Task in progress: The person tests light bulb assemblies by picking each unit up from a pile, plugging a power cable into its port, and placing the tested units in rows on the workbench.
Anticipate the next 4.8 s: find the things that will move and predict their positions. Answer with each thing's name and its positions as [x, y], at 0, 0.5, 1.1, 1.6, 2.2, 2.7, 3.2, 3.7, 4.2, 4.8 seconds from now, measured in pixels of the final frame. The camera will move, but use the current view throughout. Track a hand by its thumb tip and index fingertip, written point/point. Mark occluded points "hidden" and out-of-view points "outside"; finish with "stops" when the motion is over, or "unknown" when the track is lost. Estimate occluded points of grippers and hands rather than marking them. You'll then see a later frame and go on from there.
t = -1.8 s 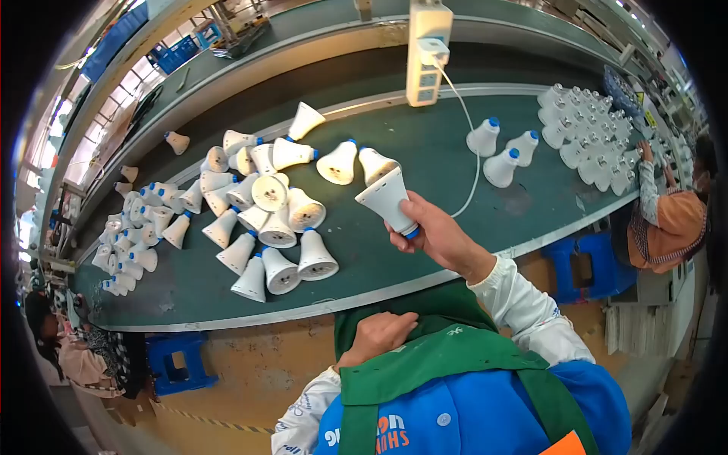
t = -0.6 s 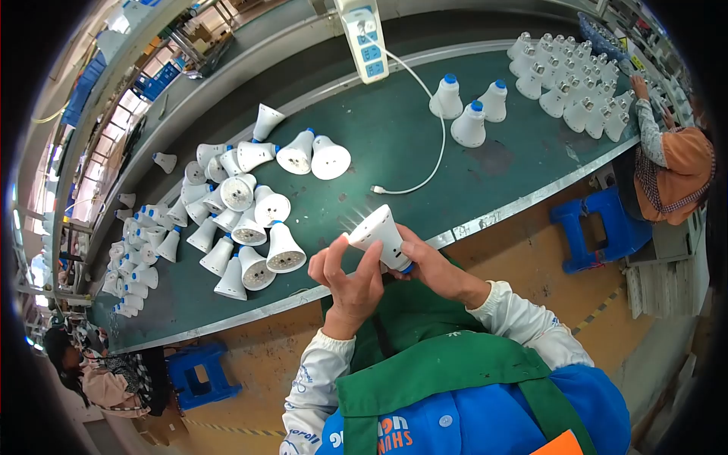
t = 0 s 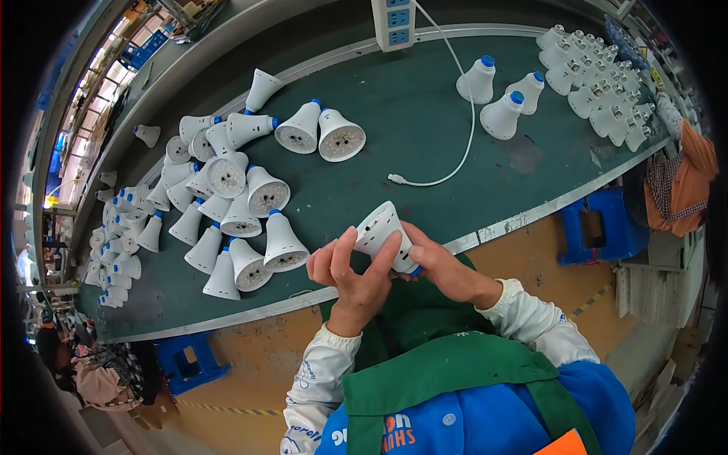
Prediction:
white bulb with blue cap: [386, 237] [365, 221] [365, 210] [379, 226] [389, 220] [369, 211] [388, 231] [393, 223] [384, 216] [389, 212]
white power cable: [469, 97] [469, 97] [464, 103] [456, 129] [456, 131] [450, 121] [451, 121] [454, 116] [451, 128] [453, 126]
left hand: [383, 247]/[396, 238] [387, 238]/[368, 205] [374, 235]/[356, 185] [356, 227]/[345, 200] [353, 218]/[346, 198] [348, 217]/[343, 195] [367, 237]/[330, 197] [377, 232]/[334, 194] [365, 225]/[338, 194] [367, 222]/[335, 192]
right hand: [409, 247]/[385, 223] [419, 203]/[424, 179] [416, 191]/[422, 183] [398, 236]/[400, 236] [385, 227]/[390, 234] [375, 223]/[385, 230] [402, 221]/[406, 217] [414, 211]/[409, 209] [382, 231]/[395, 224] [391, 231]/[406, 218]

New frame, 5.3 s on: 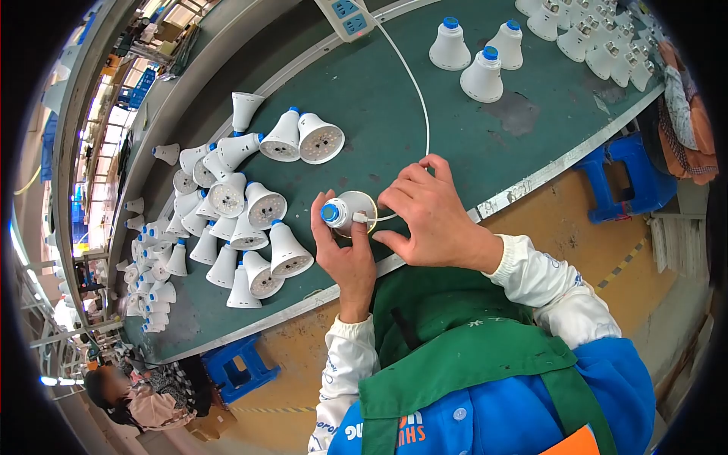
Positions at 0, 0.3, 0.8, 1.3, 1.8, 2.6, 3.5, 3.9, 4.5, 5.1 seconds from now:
white bulb with blue cap: [349, 213] [348, 212] [347, 212] [429, 151] [452, 73] [490, 51] stops
white bulb with blue cap: [318, 139] [318, 139] [318, 139] [318, 139] [318, 139] [326, 125] [357, 212] stops
white power cable: [422, 102] [420, 100] [419, 96] [474, 56] [476, 36] [422, 51] [421, 104] [415, 96] [415, 100] [421, 104]
white bulb with blue cap: [482, 76] [482, 76] [482, 76] [482, 76] [492, 77] [535, 76] stops
white bulb with blue cap: [449, 45] [449, 45] [449, 45] [449, 45] [454, 44] [482, 20] stops
left hand: [356, 215]/[319, 196] [358, 213]/[320, 194] [358, 218]/[318, 195] [428, 166]/[411, 130] [476, 102]/[434, 36] [324, 117]/[302, 114] [364, 227]/[338, 190] [363, 225]/[339, 190] [363, 216]/[326, 190] [365, 214]/[327, 189]
right hand: [385, 235]/[390, 209] [379, 237]/[387, 213] [374, 237]/[382, 215] [457, 175]/[478, 184] [481, 187]/[495, 170] [448, 164]/[453, 162] [377, 216]/[385, 220] [371, 214]/[379, 221] [371, 219]/[384, 223] [370, 215]/[385, 220]

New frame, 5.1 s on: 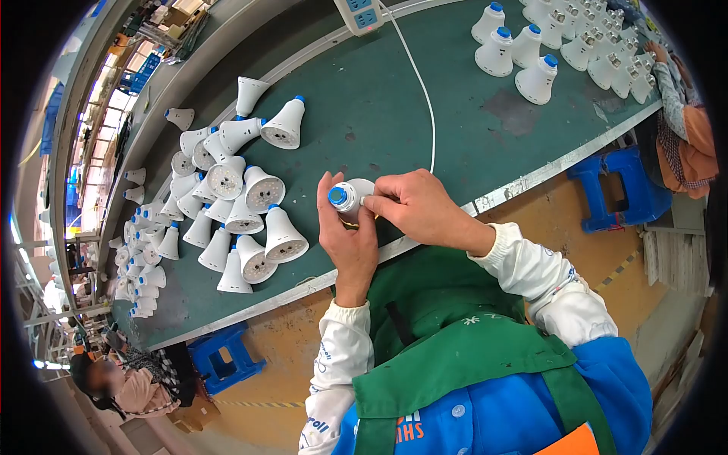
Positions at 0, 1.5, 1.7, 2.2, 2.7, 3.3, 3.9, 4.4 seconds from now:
white bulb with blue cap: [353, 198] [350, 199] [349, 199] [397, 102] [441, 52] stops
white bulb with blue cap: [284, 124] [284, 124] [284, 124] [284, 124] [284, 124] [364, 168] [361, 170] [358, 171]
white power cable: [425, 97] [429, 84] [425, 81] [457, 82] [435, 79] [437, 70] [439, 72] [427, 69]
left hand: [363, 202]/[328, 174] [361, 205]/[330, 178] [357, 209]/[328, 181] [405, 101]/[378, 75] [344, 81]/[330, 52] [371, 169]/[338, 142] [352, 170]/[341, 148] [345, 170]/[338, 146]
right hand: [369, 201]/[384, 208] [373, 202]/[382, 209] [371, 202]/[382, 206] [466, 230]/[487, 229] [439, 226]/[451, 220] [411, 163]/[415, 175] [385, 171]/[395, 179] [375, 179]/[382, 187]

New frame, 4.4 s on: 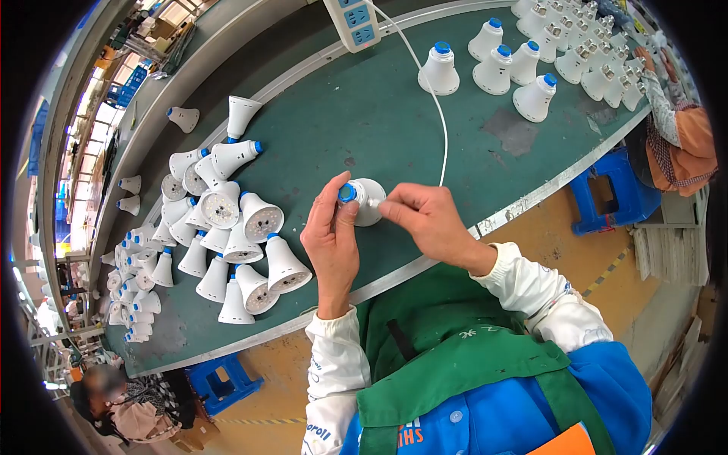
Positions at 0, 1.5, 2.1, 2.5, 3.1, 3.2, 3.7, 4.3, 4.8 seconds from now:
white bulb with blue cap: [363, 200] [367, 200] [362, 197] [368, 197] [367, 196] [369, 195] [371, 196] [497, 128] [497, 128]
white bulb with blue cap: [240, 116] [240, 116] [240, 116] [240, 116] [240, 116] [240, 116] [240, 116] [240, 116] [252, 104]
white power cable: [432, 93] [439, 96] [443, 105] [458, 101] [460, 100] [460, 99] [467, 104] [387, 110] [417, 87]
left hand: [350, 200]/[342, 175] [361, 206]/[349, 172] [372, 200]/[342, 173] [374, 198]/[340, 173] [373, 199]/[338, 175] [376, 201]/[342, 175] [377, 200]/[333, 169] [418, 158]/[419, 137] [257, 123]/[237, 104]
right hand: [382, 210]/[388, 216] [403, 193]/[406, 192] [385, 200]/[391, 211] [433, 196]/[445, 206] [444, 205]/[456, 213] [444, 206]/[460, 215] [460, 238]/[477, 238] [442, 311]/[462, 297] [423, 250]/[443, 252]

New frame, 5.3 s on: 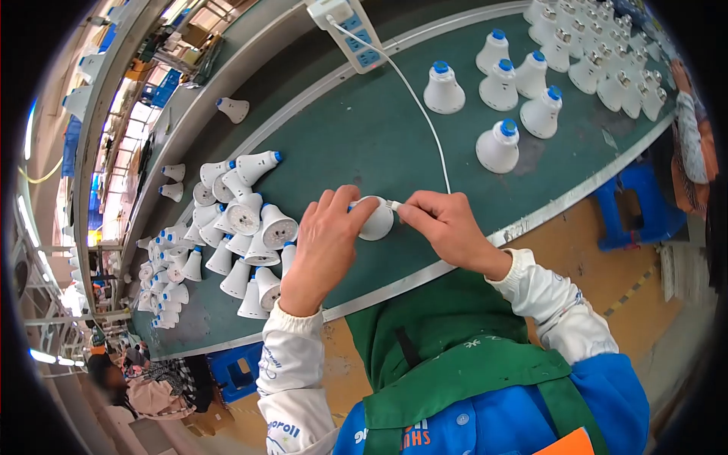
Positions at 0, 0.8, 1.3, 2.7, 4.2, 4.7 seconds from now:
white power cable: [425, 116] [430, 121] [422, 122] [419, 123] [426, 131] [428, 157]
left hand: [347, 238]/[368, 200] [355, 223]/[347, 194] [352, 223]/[348, 195] [371, 222]/[339, 200] stops
right hand: [403, 208]/[408, 217] [382, 224]/[389, 231] [376, 225]/[382, 234] [373, 226]/[381, 234] [373, 228]/[383, 238] [407, 302]/[428, 301]

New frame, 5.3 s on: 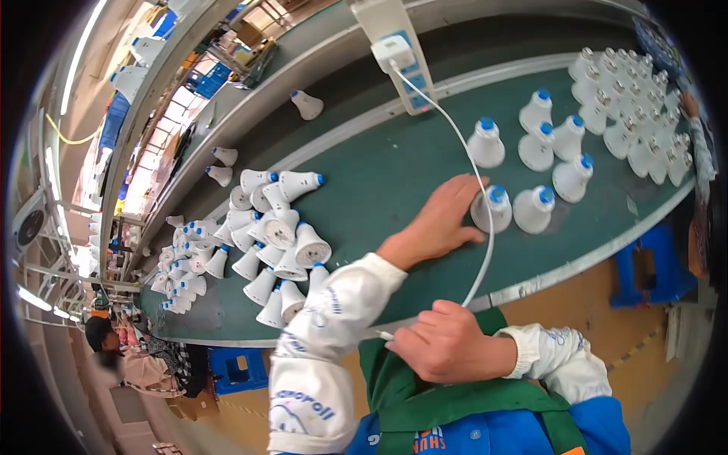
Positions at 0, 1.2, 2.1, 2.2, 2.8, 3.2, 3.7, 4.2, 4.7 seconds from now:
white bulb with blue cap: [306, 105] [397, 270] stops
white power cable: [479, 182] [483, 192] [474, 201] [472, 200] [469, 197] [467, 201] [460, 205] [466, 198] [466, 194]
left hand: [482, 227]/[488, 184] [398, 282]/[394, 257] [387, 269]/[384, 247] [388, 269]/[384, 247] [388, 269]/[384, 246] [389, 268]/[384, 246] [389, 268]/[384, 247] [386, 268]/[383, 246] [406, 273]/[383, 248]
right hand: [405, 349]/[418, 351] [415, 272]/[415, 276] [406, 278]/[413, 287] [405, 277]/[412, 288] [405, 278]/[413, 289] [407, 279]/[410, 290] [406, 283]/[408, 293] [401, 273]/[406, 284] [403, 279]/[410, 283]

